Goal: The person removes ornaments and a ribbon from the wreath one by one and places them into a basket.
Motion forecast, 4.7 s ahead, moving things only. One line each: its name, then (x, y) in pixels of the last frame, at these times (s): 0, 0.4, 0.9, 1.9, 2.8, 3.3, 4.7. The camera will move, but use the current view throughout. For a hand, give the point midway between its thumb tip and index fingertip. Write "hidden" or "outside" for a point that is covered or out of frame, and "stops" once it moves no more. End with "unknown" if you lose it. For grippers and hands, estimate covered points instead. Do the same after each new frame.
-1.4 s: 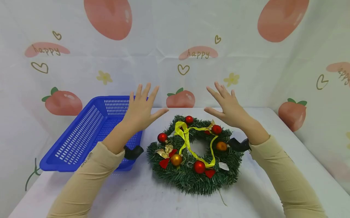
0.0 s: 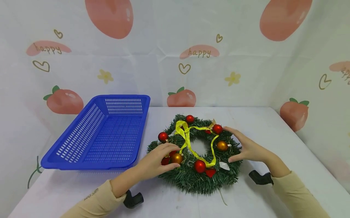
gold ball ornament: (177, 159) (177, 159) (177, 160) (176, 155) (152, 130) (124, 111) (126, 123)
left hand: (178, 159) (178, 161) (178, 162) (176, 158) (151, 133) (122, 111) (123, 125)

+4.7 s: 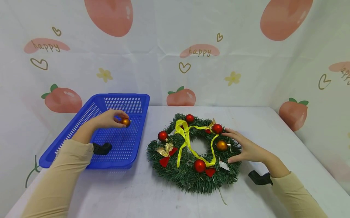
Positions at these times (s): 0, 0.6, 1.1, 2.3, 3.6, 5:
gold ball ornament: (125, 122) (125, 127) (133, 135) stops
left hand: (123, 124) (123, 128) (127, 119) (170, 133) (164, 136) (162, 134)

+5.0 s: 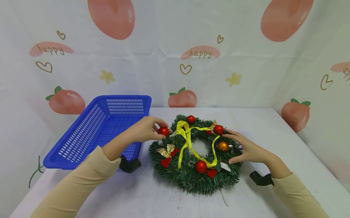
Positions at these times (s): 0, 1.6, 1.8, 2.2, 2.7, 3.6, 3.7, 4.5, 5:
red ball ornament: (164, 132) (139, 116) (136, 115) (131, 113) (128, 117) (131, 123) (130, 115) stops
left hand: (163, 135) (138, 117) (134, 115) (128, 113) (126, 118) (128, 123) (128, 124) (147, 121) (172, 145)

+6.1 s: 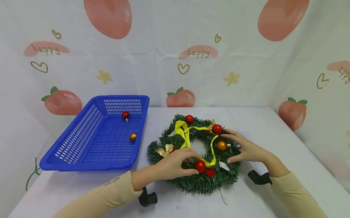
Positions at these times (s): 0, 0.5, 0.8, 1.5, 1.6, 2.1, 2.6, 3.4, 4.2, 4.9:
red ball ornament: (200, 166) (200, 166) (200, 166) (197, 162) (196, 161) (191, 151) (183, 140) (165, 124) (148, 112) (139, 110)
left hand: (198, 167) (200, 170) (199, 169) (197, 165) (196, 164) (190, 153) (181, 142) (162, 126) (144, 113) (135, 110)

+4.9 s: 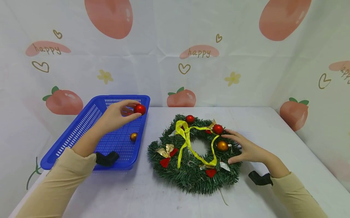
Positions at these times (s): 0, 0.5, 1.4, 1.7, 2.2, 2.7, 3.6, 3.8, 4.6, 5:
red ball ornament: (139, 110) (135, 109) (134, 112) (133, 114) (133, 121) (140, 118) stops
left hand: (136, 110) (129, 110) (127, 114) (127, 116) (128, 122) (129, 126) (151, 119) (163, 125) (207, 145) (219, 149)

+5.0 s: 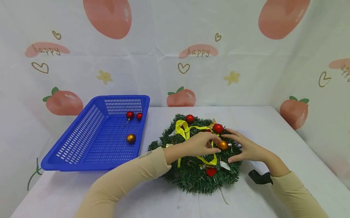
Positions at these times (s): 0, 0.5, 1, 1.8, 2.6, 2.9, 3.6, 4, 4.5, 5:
gold ball ornament: (223, 145) (223, 145) (222, 147) (215, 143) (200, 142) (194, 140) (179, 136) (169, 129) (152, 118) (140, 112)
left hand: (219, 149) (224, 147) (224, 148) (216, 145) (201, 143) (195, 142) (179, 137) (168, 131) (151, 120) (138, 113)

